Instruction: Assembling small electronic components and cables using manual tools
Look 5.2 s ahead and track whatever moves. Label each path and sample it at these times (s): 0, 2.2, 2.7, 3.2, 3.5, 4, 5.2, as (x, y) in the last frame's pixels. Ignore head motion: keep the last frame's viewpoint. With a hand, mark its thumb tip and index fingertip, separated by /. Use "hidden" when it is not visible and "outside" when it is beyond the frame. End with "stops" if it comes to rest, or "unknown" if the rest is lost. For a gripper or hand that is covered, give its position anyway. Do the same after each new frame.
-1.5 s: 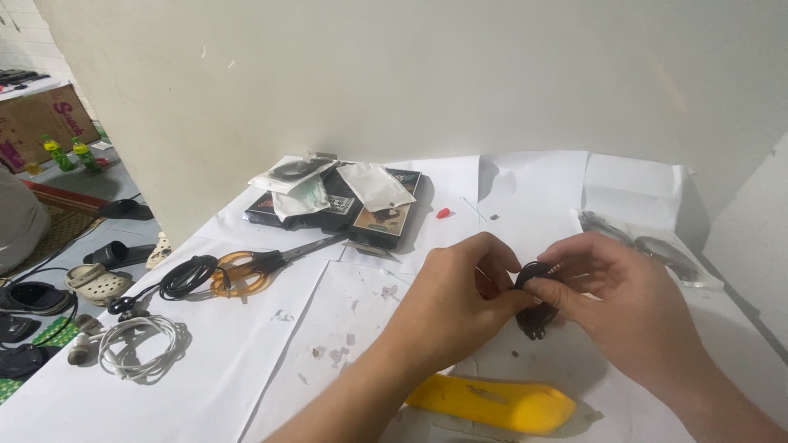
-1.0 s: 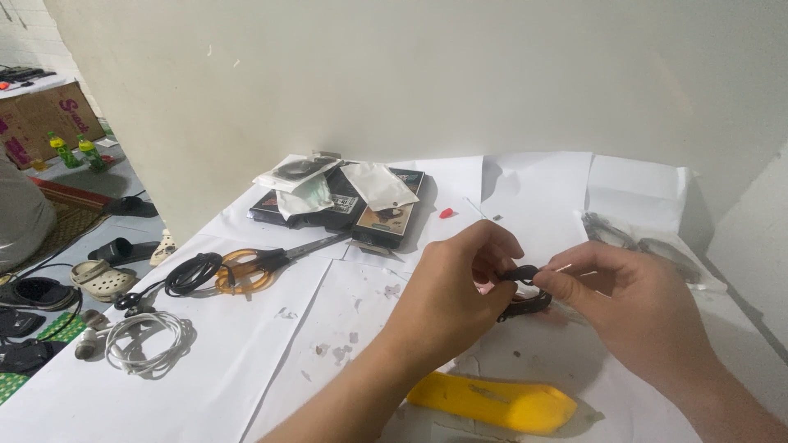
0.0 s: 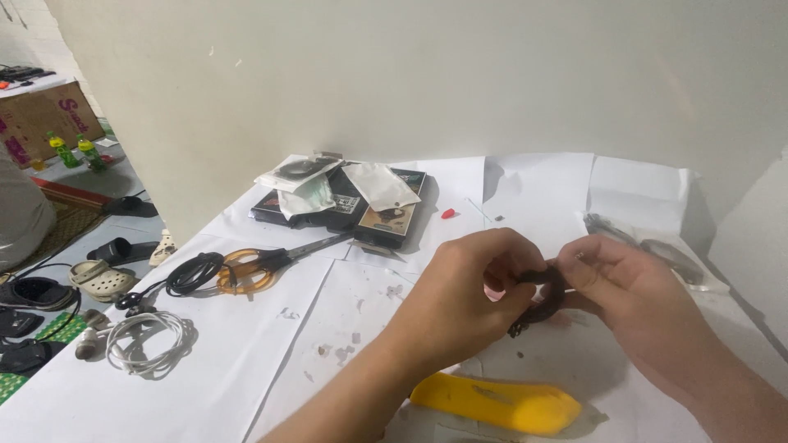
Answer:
coiled black earphones: (539, 295) (564, 287) (546, 292) (534, 298) (529, 297) stops
left hand: (526, 298)/(538, 279) outside (559, 305)/(537, 281) (531, 302)/(521, 283) (520, 303)/(525, 283) (520, 296)/(530, 282) (517, 298)/(525, 261)
right hand: (569, 256)/(548, 269) (589, 249)/(574, 254) (573, 263)/(557, 263) (553, 279)/(542, 276) (552, 278)/(533, 283) (553, 279)/(524, 281) (555, 299)/(519, 281)

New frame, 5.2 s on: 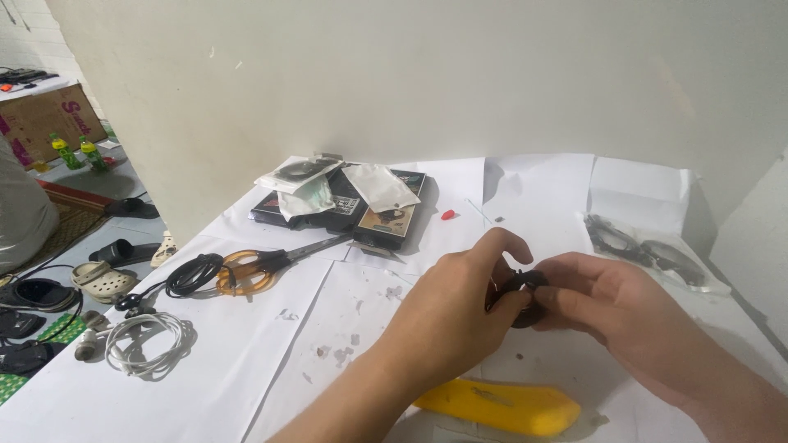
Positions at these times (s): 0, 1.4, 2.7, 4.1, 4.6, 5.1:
coiled black earphones: (523, 299) (534, 280) (534, 287) (641, 221) (605, 241) (603, 240)
left hand: (516, 299)/(524, 263) outside (519, 301)/(501, 278) (490, 288)/(491, 278) (502, 270)/(513, 263) (392, 199)/(396, 187)
right hand: (554, 301)/(518, 283) (570, 270)/(550, 259) (562, 271)/(544, 263) (688, 221)/(674, 214) (652, 237)/(633, 232) (642, 245)/(631, 233)

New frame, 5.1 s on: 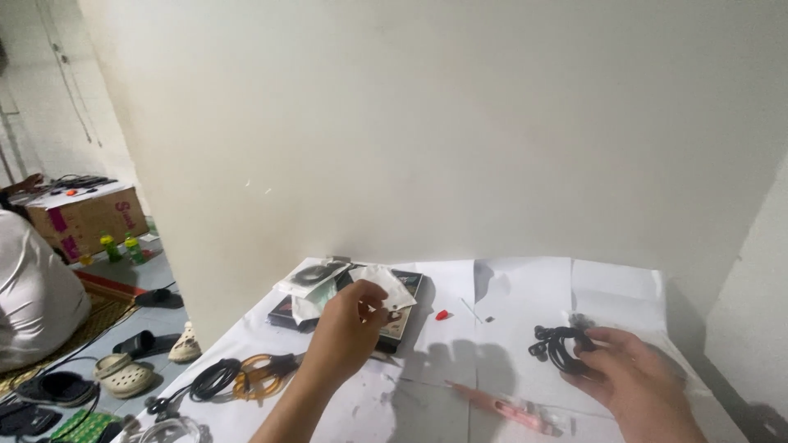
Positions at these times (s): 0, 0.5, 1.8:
coiled black earphones: (564, 349) (564, 354) (526, 372)
empty white plastic pouch: (385, 284) (383, 291) (496, 327)
left hand: (381, 315)/(385, 303) (403, 338)/(407, 315) (525, 376)/(513, 374)
right hand: (595, 356)/(587, 343) (584, 362)/(586, 344) (521, 411)/(518, 384)

